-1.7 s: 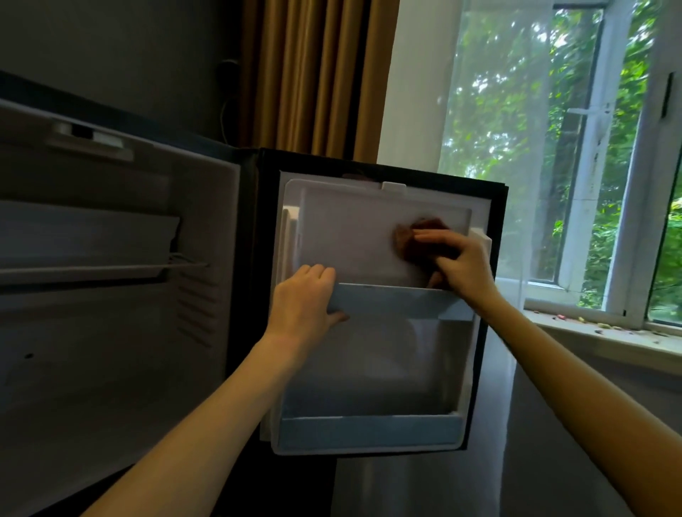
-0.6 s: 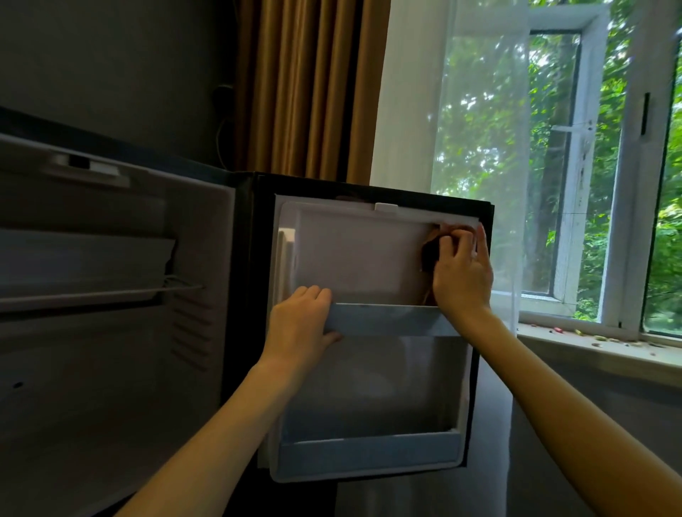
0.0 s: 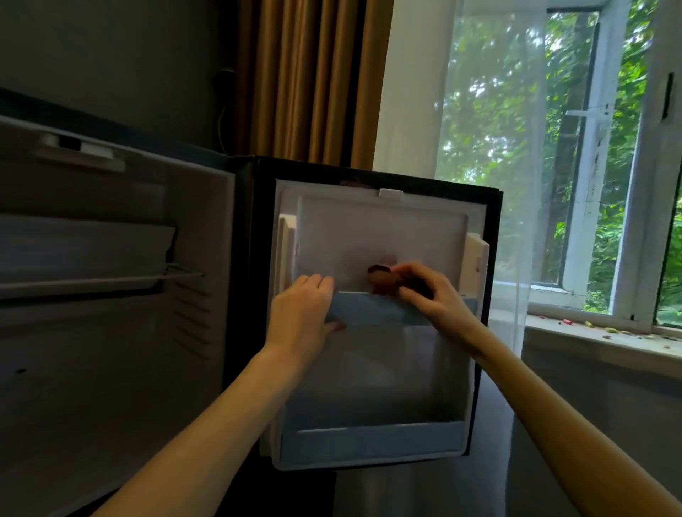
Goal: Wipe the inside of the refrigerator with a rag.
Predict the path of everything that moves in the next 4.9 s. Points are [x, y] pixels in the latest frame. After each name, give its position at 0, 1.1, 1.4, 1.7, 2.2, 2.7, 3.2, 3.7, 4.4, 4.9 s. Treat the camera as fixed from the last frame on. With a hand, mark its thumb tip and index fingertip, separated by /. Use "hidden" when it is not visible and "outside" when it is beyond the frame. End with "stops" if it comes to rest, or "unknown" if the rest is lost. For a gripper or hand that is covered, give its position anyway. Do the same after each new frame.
brown rag: [390, 280] [299, 297] [401, 305] [450, 314] [558, 301] [528, 260] [519, 314] [497, 459] [507, 448] [540, 203]
mini fridge door with blue shelves: [376, 318] [382, 322] [385, 322] [381, 324] [386, 334] [396, 336] [394, 334] [373, 325] [394, 335] [390, 337]
left hand: [352, 311]/[335, 281] [295, 331]/[232, 254] [295, 336]/[249, 249] [270, 335]/[315, 271] [447, 324]/[460, 284] [487, 305]/[475, 306] [480, 309]/[474, 317] [443, 466]/[446, 451] [481, 418]/[489, 401] [516, 273]/[502, 249]
right hand: [393, 294]/[382, 280] [280, 299]/[302, 289] [389, 317]/[390, 297] [448, 328]/[428, 295] [554, 310]/[588, 264] [521, 268]/[527, 233] [507, 326]/[517, 294] [484, 469]/[501, 427] [491, 460]/[500, 418] [531, 213]/[549, 179]

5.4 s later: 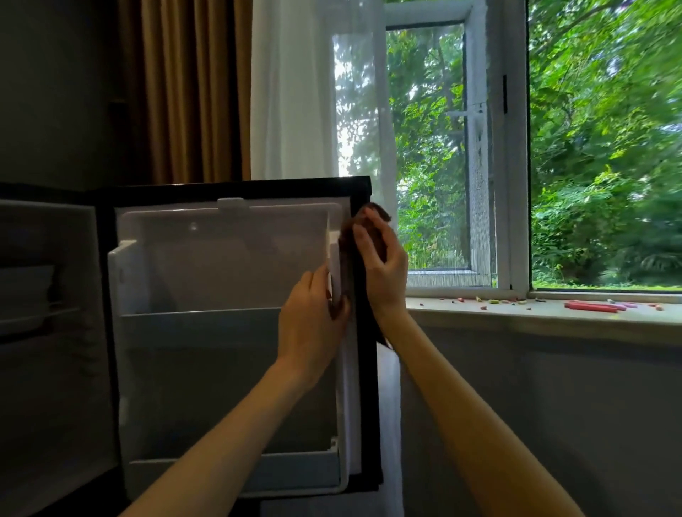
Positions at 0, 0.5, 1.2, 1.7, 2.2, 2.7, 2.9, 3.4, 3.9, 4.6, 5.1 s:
brown rag: [362, 235] [370, 392] [371, 412] [370, 386] [371, 483] [303, 433] [233, 464] [95, 510] [123, 479] [137, 445] [156, 482]
mini fridge door with blue shelves: [240, 339] [244, 337] [248, 343] [252, 340] [254, 325] [259, 327] [261, 330] [261, 326] [258, 312] [253, 309] [254, 315]
left hand: [346, 292]/[336, 273] [342, 298]/[335, 291] [318, 446]/[323, 455] [325, 473]/[332, 458] [314, 465]/[338, 410] [210, 515]/[239, 433] [192, 500]/[184, 440] [70, 513]/[77, 491] [109, 487]/[97, 462] [135, 454]/[121, 438] [159, 486]/[137, 478]
right hand: [356, 232]/[363, 214] [360, 403]/[368, 375] [361, 426]/[374, 397] [367, 397]/[372, 366] [370, 478]/[375, 455] [296, 445]/[304, 412] [226, 470]/[229, 438] [159, 441]/[161, 440] [199, 410]/[214, 433] [209, 400]/[218, 428] [197, 410]/[209, 437]

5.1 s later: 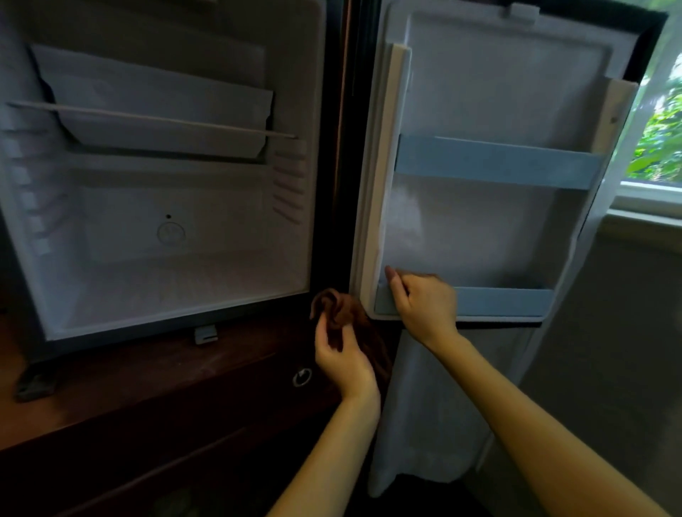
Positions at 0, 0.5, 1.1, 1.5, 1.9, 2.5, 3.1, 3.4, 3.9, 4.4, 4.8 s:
brown rag: [343, 318] [360, 335] [378, 352] [469, 386] [501, 386] [548, 389] [599, 404] [575, 388] [394, 355] [466, 386] [508, 387]
mini fridge door with blue shelves: [488, 173] [500, 174] stops
left hand: [346, 322]/[328, 308] [375, 345]/[359, 335] [387, 347]/[384, 347] [457, 382]/[458, 378] [428, 358]/[445, 341] [419, 323]/[447, 299] [419, 318]/[446, 298] [407, 312]/[443, 303] [409, 311]/[443, 300] [409, 314]/[427, 303] [424, 308]/[438, 299]
right hand: [393, 266]/[398, 298] [382, 274]/[386, 297] [453, 304]/[437, 295] [508, 398]/[502, 387] [492, 396]/[508, 389] [492, 361]/[544, 360] [581, 423]/[612, 402] [540, 394]/[569, 375] [371, 356]/[376, 334] [443, 394]/[434, 364] [464, 390]/[479, 363]

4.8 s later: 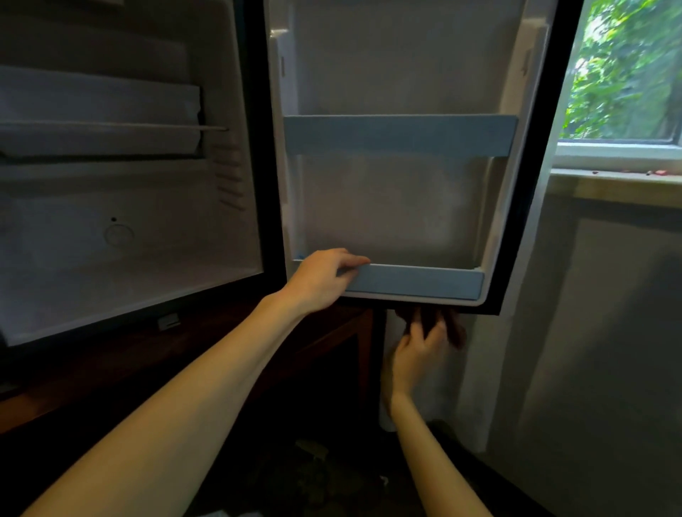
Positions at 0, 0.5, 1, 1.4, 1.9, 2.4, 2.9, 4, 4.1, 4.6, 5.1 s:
brown rag: [437, 323] [323, 316] [434, 307] [351, 308] [450, 271] [470, 257] [326, 262] outside outside outside [220, 9]
left hand: [356, 265]/[368, 257] [354, 263]/[369, 251] [359, 266]/[373, 252] [354, 268]/[371, 253] [338, 280]/[372, 255] [309, 271]/[341, 245] [292, 285]/[314, 235] [302, 69]/outside [300, 75]/[227, 6] [294, 98]/[245, 97] [294, 93]/[263, 112]
right hand: [404, 332]/[413, 308] [319, 314]/[321, 296] [430, 307]/[426, 296] [339, 300]/[331, 289] [429, 294]/[446, 264] [451, 290]/[464, 255] [331, 279]/[329, 253] [325, 2]/outside outside outside [242, 56]/[232, 60]

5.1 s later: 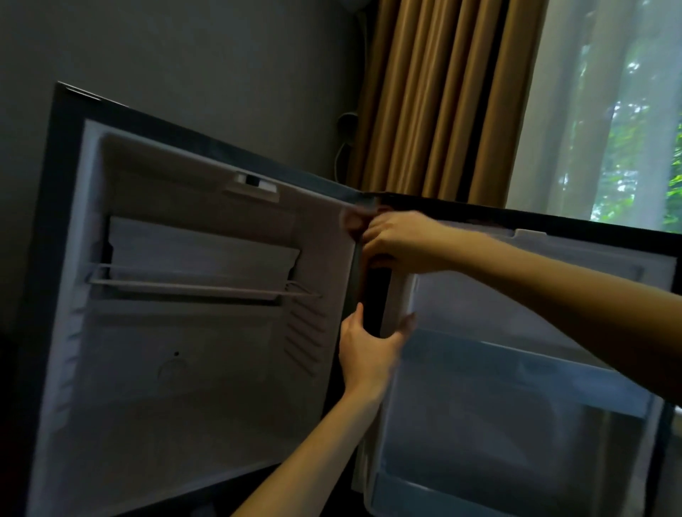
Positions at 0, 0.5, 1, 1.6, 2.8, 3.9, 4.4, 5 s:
brown rag: [362, 226] [347, 287] [386, 282] [407, 278] [404, 218] [378, 299] [385, 313] [344, 465]
mini fridge door with blue shelves: [517, 378] [503, 371] [436, 337] [433, 328] [418, 335] [406, 333] [408, 327] [409, 323]
left hand: [419, 308]/[369, 301] [380, 351]/[372, 334] [395, 299]/[363, 263] [398, 283]/[383, 254] [426, 243]/[406, 202] [392, 324]/[376, 287] [396, 328]/[371, 286] [373, 512]/[335, 460]
right hand: [371, 262]/[358, 261] [354, 296]/[354, 276] [387, 298]/[404, 250] [384, 292]/[443, 252] [404, 282]/[418, 255] [392, 292]/[424, 262] [399, 320]/[429, 295] [410, 369]/[422, 336]

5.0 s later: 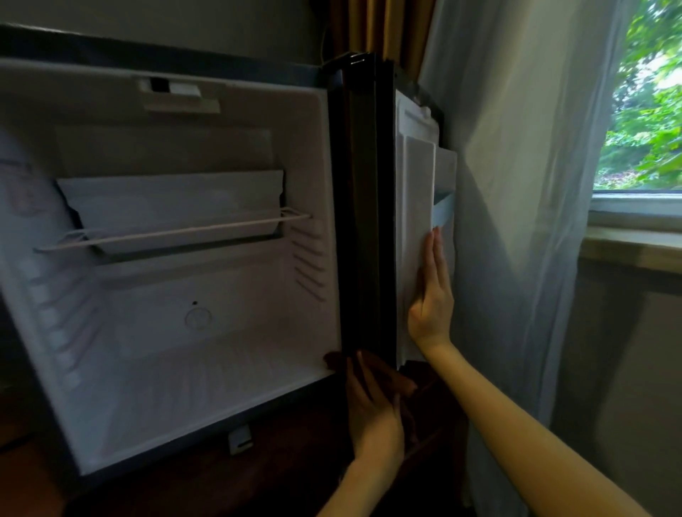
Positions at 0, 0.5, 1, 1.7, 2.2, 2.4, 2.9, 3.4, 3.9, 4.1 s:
brown rag: [375, 378] [350, 298] [390, 110] [375, 277] [385, 249] [387, 358] [449, 354] [546, 72] [406, 52] [515, 50]
mini fridge door with blue shelves: [413, 224] [437, 225] [437, 225] [437, 225] [437, 225] [437, 225] [457, 233] [500, 240] [544, 244] [548, 246]
left hand: [409, 417]/[366, 375] [364, 294]/[389, 305] [346, 223]/[350, 221] [335, 260]/[358, 258] [320, 255]/[348, 255] [329, 269]/[319, 259] [472, 233]/[466, 187] [475, 225]/[470, 207] [405, 160]/[366, 80] [406, 152]/[355, 76]
right hand: [426, 276]/[435, 237] [365, 340]/[367, 298] [412, 114]/[407, 112] [365, 294]/[379, 272] [364, 269]/[373, 250] [359, 380]/[370, 360] [451, 350]/[444, 352] [536, 91]/[554, 43] [381, 57]/[380, 32] [502, 46]/[479, 19]

